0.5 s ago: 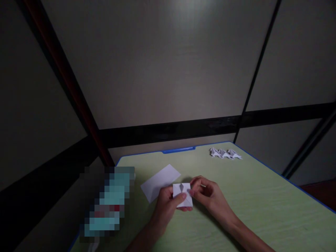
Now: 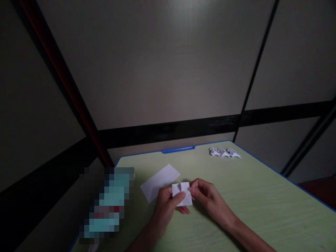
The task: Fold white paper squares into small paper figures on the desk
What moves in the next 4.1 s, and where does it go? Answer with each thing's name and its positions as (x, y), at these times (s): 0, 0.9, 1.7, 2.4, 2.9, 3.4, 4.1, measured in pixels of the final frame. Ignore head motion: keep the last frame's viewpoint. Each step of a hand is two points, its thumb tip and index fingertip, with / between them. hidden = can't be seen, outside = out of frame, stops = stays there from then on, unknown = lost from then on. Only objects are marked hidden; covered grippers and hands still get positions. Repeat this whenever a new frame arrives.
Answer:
partly folded white origami paper: (182, 195) (184, 198) (186, 201) (185, 200) (186, 200) (187, 203) (188, 208)
left hand: (187, 192)/(190, 194) (190, 196)/(191, 201) (192, 200)/(196, 206) (189, 194)/(193, 202) (191, 198)/(192, 200) (190, 199)/(193, 203) (193, 203)/(193, 210)
right hand: (190, 188)/(195, 195) (188, 197)/(196, 201) (194, 202)/(197, 209) (192, 200)/(196, 205) (188, 202)/(194, 204) (192, 205)/(195, 207) (195, 205)/(189, 207)

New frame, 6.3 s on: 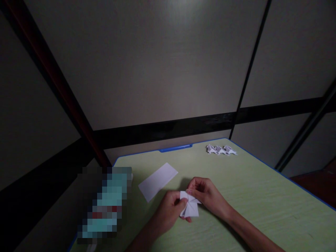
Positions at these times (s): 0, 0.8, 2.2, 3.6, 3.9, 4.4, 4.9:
partly folded white origami paper: (189, 204) (187, 203) (191, 209) (183, 191) (179, 188) (183, 192) (183, 196)
left hand: (189, 199)/(192, 208) (192, 197)/(193, 208) (196, 205)/(195, 214) (186, 193)/(186, 195) (182, 189)/(182, 189) (184, 190)/(187, 194) (185, 194)/(186, 198)
right hand: (186, 191)/(191, 194) (187, 194)/(192, 194) (188, 193)/(195, 200) (184, 202)/(189, 189) (186, 194)/(190, 185) (189, 192)/(186, 181) (191, 196)/(187, 197)

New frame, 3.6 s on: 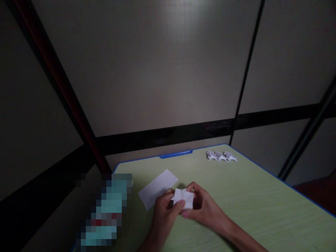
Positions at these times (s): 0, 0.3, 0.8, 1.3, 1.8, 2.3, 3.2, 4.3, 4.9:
partly folded white origami paper: (183, 199) (179, 196) (182, 200) (183, 204) stops
left hand: (186, 202)/(186, 203) (181, 196)/(182, 197) (184, 198)/(187, 203) (185, 203)/(186, 207) (185, 203)/(184, 211) (188, 205)/(188, 210) (186, 203)/(188, 211) (186, 200)/(185, 207) (185, 202)/(186, 206)
right hand: (184, 211)/(189, 197) (186, 202)/(190, 193) (188, 200)/(185, 188) (191, 205)/(187, 206) (188, 197)/(189, 200) (187, 196)/(187, 203) (187, 192)/(192, 199) (184, 199)/(190, 204) (186, 192)/(191, 206)

